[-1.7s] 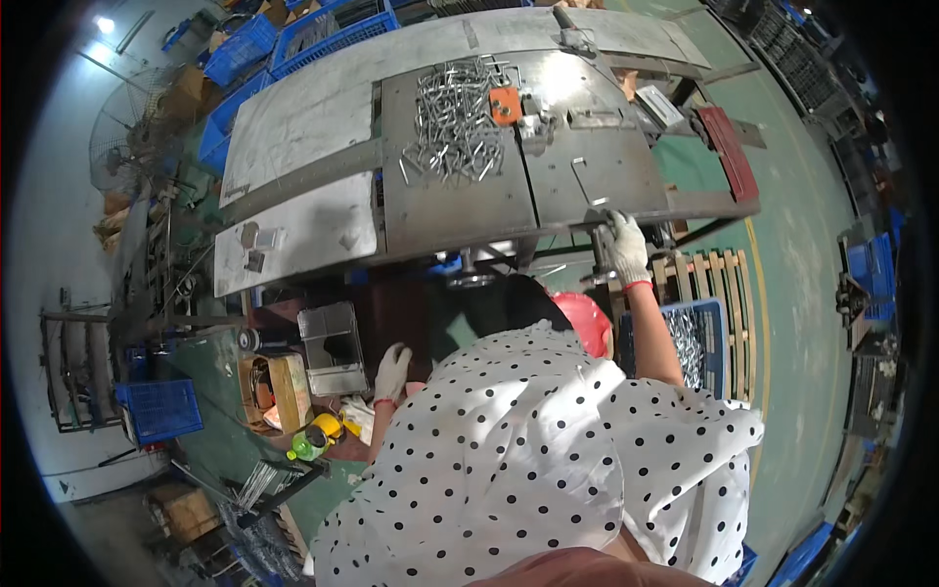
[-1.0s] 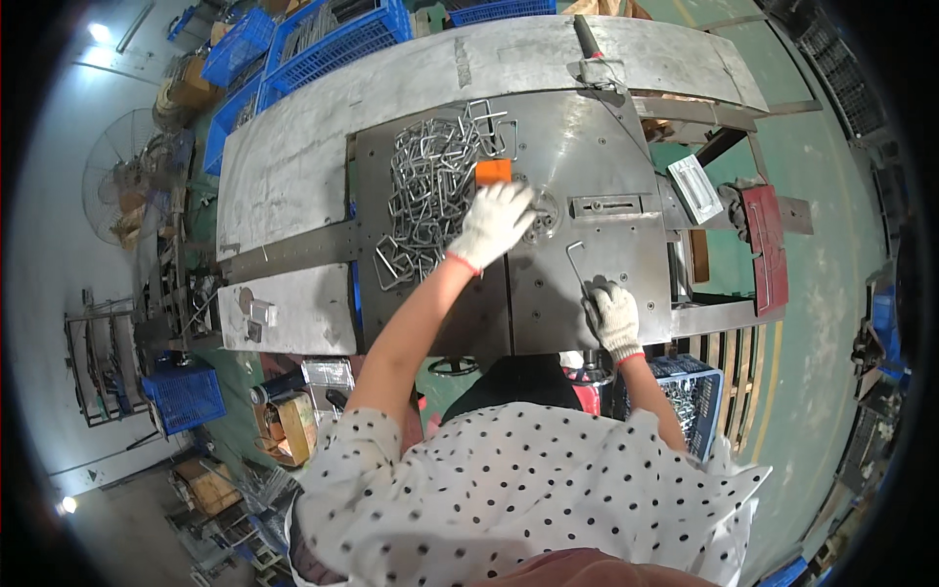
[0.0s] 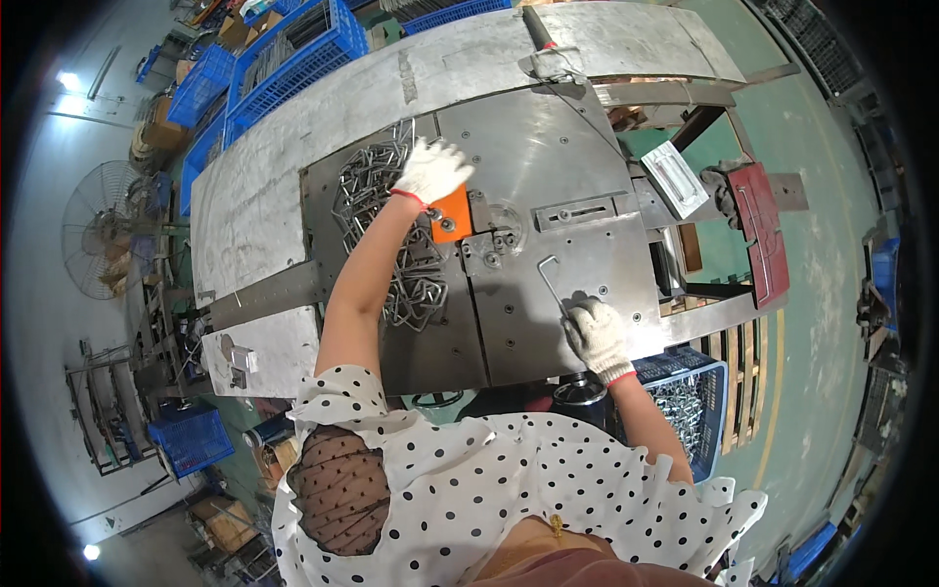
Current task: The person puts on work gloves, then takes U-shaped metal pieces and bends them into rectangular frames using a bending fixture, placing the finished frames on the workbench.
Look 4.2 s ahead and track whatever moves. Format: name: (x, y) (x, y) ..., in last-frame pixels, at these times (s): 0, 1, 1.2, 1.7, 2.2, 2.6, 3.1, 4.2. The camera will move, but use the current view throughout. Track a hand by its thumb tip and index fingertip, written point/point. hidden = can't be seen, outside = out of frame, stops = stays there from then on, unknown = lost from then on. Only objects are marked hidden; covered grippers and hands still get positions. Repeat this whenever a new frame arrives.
U-shaped metal rod: (553, 291) (549, 314) (549, 315) (555, 331) (588, 313) (587, 313) (590, 301) (593, 334)
left hand: (463, 169)/(459, 162) (510, 388)/(502, 349) (511, 394)/(504, 348) (472, 367)/(465, 345) (465, 358)/(441, 342) (465, 354)/(440, 342) (462, 355)/(440, 342) outside
right hand: (566, 326)/(572, 313) (564, 346)/(567, 338) (564, 347)/(563, 339) (567, 329)/(578, 317) (606, 309)/(620, 297) (614, 314)/(621, 299) (623, 298)/(623, 282) (617, 330)/(622, 318)

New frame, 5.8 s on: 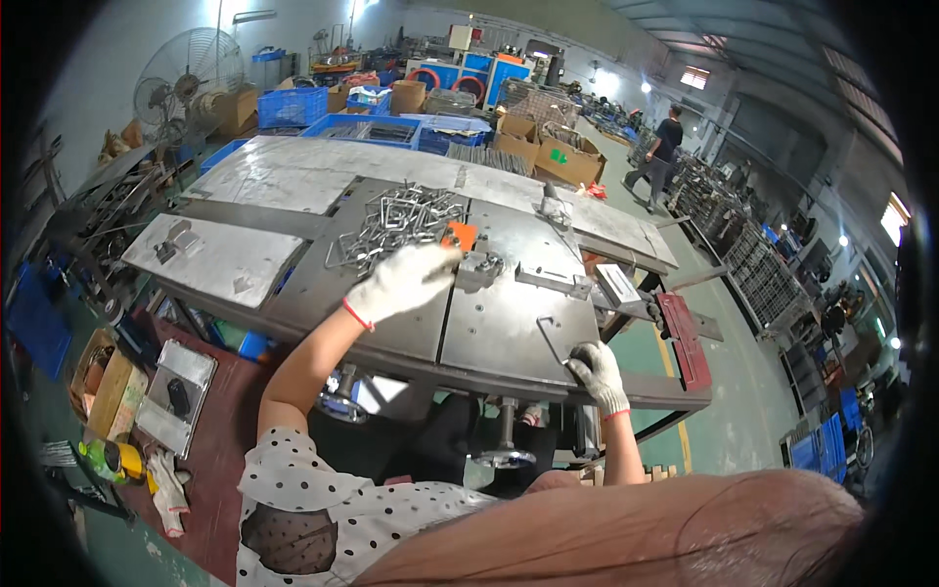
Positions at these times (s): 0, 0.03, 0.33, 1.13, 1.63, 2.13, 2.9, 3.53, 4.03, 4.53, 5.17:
U-shaped metal rod: (550, 343) (551, 344) (548, 336) (500, 272) (503, 293) (499, 275) (487, 277) (489, 278) (502, 280) stops
left hand: (449, 278)/(459, 254) (453, 285)/(462, 265) (476, 325)/(484, 310) (476, 331)/(491, 295) (478, 329)/(489, 299) (483, 312)/(489, 296) (483, 326)/(488, 309) (481, 328)/(488, 309) (479, 329)/(491, 308) (458, 248)/(460, 231) (399, 214)/(399, 209)
right hand: (573, 366)/(577, 356) (573, 366)/(577, 356) (570, 367)/(573, 357) (493, 322)/(492, 311) (516, 291)/(515, 278) (589, 199)/(579, 178) (602, 126)/(586, 103) (643, 144)/(627, 118) (556, 213)/(531, 209) (519, 242)/(471, 247) (484, 300)/(455, 273)

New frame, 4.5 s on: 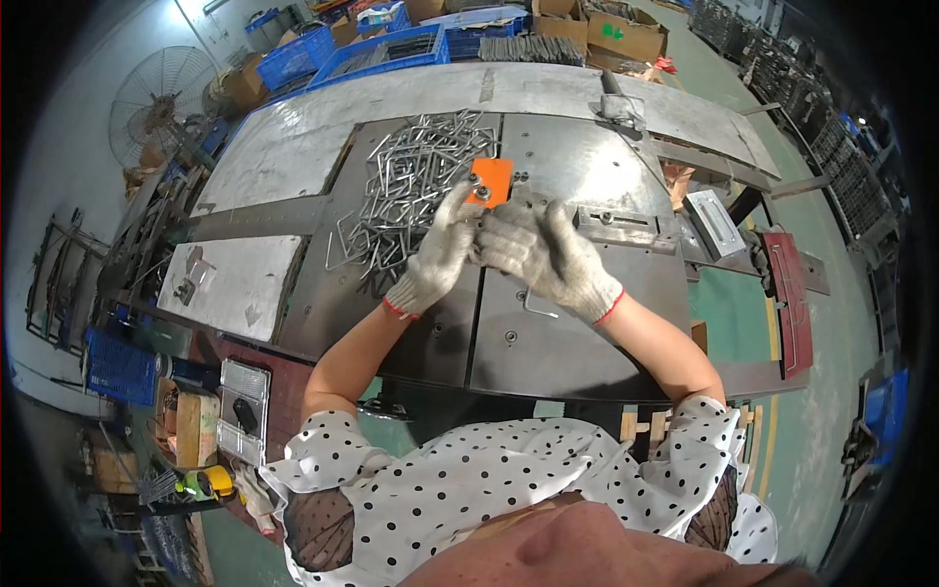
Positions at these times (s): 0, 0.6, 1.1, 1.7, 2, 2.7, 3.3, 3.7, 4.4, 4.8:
white work glove with red cuff: hidden (474, 326) (348, 258) (382, 268) (387, 300) (401, 289) (397, 306) (394, 313) stops
left hand: (470, 222)/(472, 188) (347, 228)/(351, 214) (263, 235)/(276, 231) (303, 246)/(314, 240) (317, 254)/(333, 255) (340, 260)/(345, 257) (340, 278)/(353, 275) (336, 277)/(351, 275) (338, 285)/(358, 284) (331, 294)/(349, 289)
right hand: (560, 199)/(491, 211) (501, 334)/(439, 318) (738, 500)/(691, 477) (775, 428)/(740, 430) (805, 466)/(745, 485) (259, 540)/(258, 525) unknown

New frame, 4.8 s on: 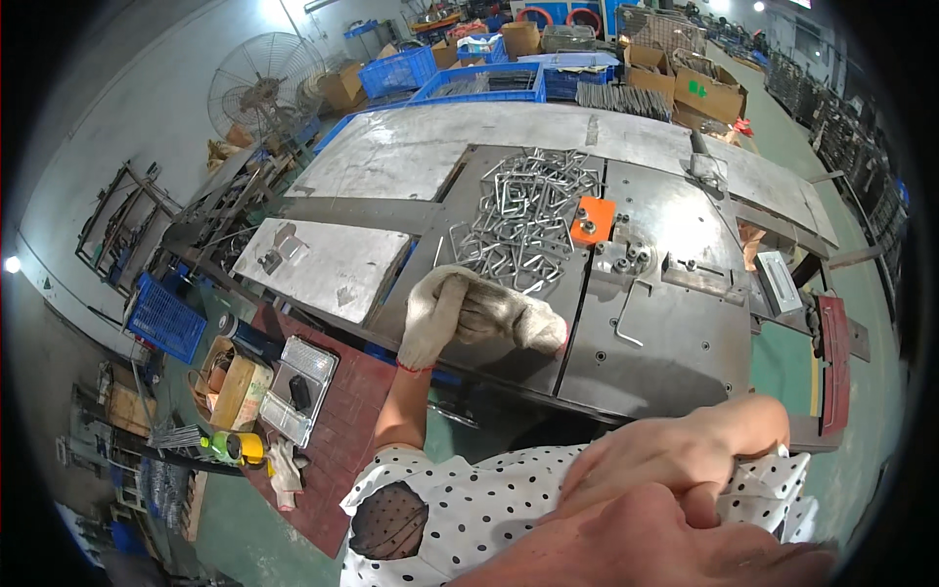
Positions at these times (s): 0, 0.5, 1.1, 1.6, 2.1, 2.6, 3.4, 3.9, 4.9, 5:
white work glove with red cuff: (506, 314) (525, 310) (522, 312) (500, 331) (499, 331) (495, 331) (497, 335) (503, 329) (502, 329) (491, 332)
left hand: (453, 281)/(468, 282) (493, 272)/(505, 272) (491, 279)/(501, 276) (442, 287)/(451, 288) (454, 297)/(448, 294) (455, 296)/(450, 294) (455, 297)/(453, 298) (456, 300)/(453, 301) (464, 293)/(461, 294) (450, 298)/(445, 296)
right hand: (706, 515)/(622, 518) (452, 516)/(383, 543) (674, 477)/(628, 502) (668, 479)/(665, 479) (654, 493)/(653, 493) (726, 472)/(708, 443) (808, 497)/(758, 442) (804, 439)/(744, 401) unknown

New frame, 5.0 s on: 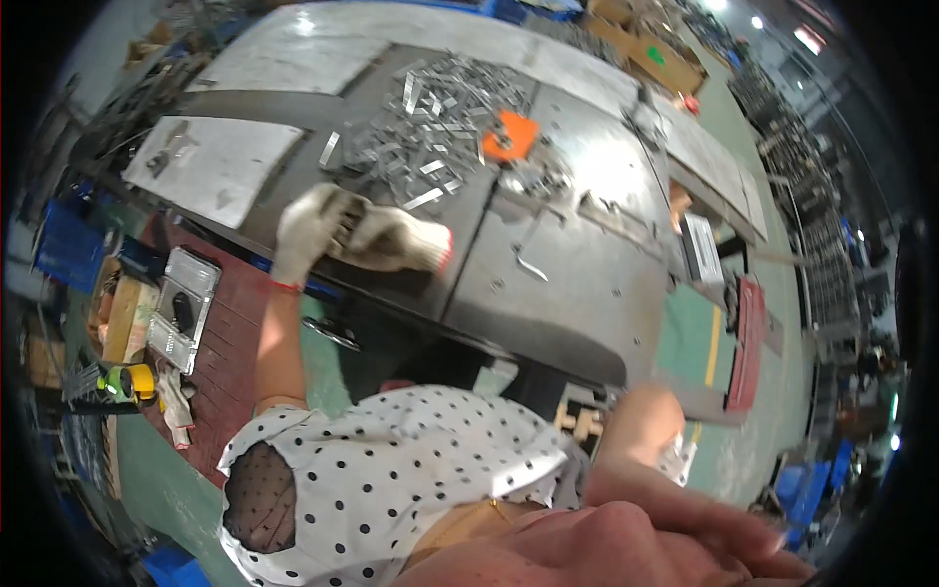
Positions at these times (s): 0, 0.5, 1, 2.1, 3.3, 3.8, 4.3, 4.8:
white work glove with red cuff: (390, 238) (398, 238) (502, 157) (567, 187) (575, 194) (581, 207) (579, 210) (597, 196)
left hand: (350, 195)/(345, 192) (354, 192)/(354, 191) (495, 94)/(498, 93) (556, 210)/(551, 198) (556, 194)/(550, 196) (576, 271)/(564, 267) (554, 280)/(556, 277) (560, 244)/(553, 237)
right hand: outside/(783, 553) (567, 316)/(559, 289) (546, 229)/(536, 175) (560, 205)/(561, 192) (553, 216)/(548, 218) (562, 217)/(554, 209) (560, 216)/(553, 206) (624, 178)/(601, 142)

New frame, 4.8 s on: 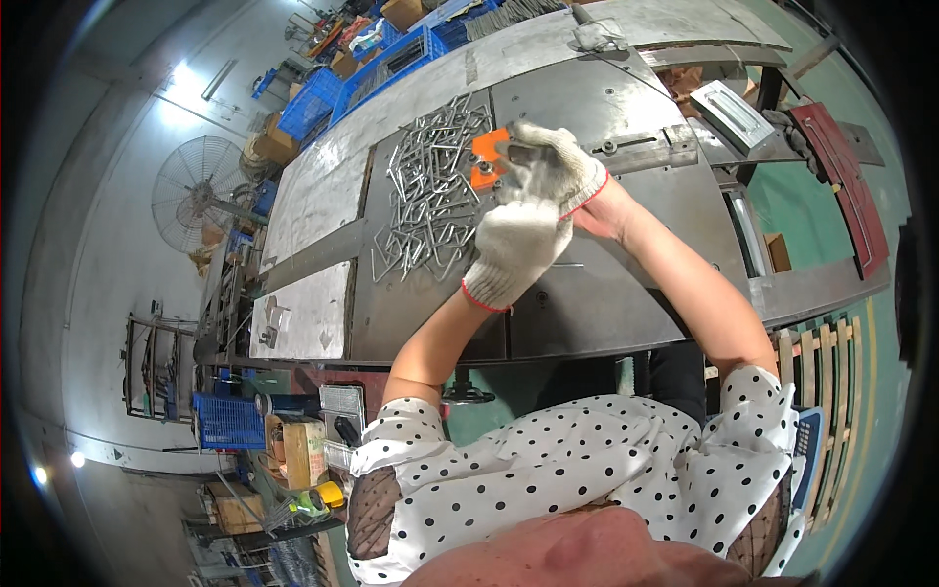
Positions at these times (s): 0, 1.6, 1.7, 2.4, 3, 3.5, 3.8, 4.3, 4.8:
U-shaped metal rod: (562, 263) hidden hidden hidden (541, 234) (513, 252) (499, 266) (505, 279) (510, 285)
left hand: (564, 230)/(552, 230) (623, 205)/(623, 195) (621, 204)/(620, 197) (600, 246)/(603, 229) (411, 206)/(409, 196) (531, 281)/(517, 232) (501, 253)/(516, 260) (499, 240)/(518, 251) (508, 245)/(526, 254)
right hand: (551, 133)/(517, 119) (571, 163)/(584, 167) (572, 163)/(585, 167) (578, 151)/(574, 140) (568, 272)/(568, 249) (530, 250)/(525, 239) (488, 182)/(483, 174) (437, 193)/(440, 189) (457, 198)/(466, 192)

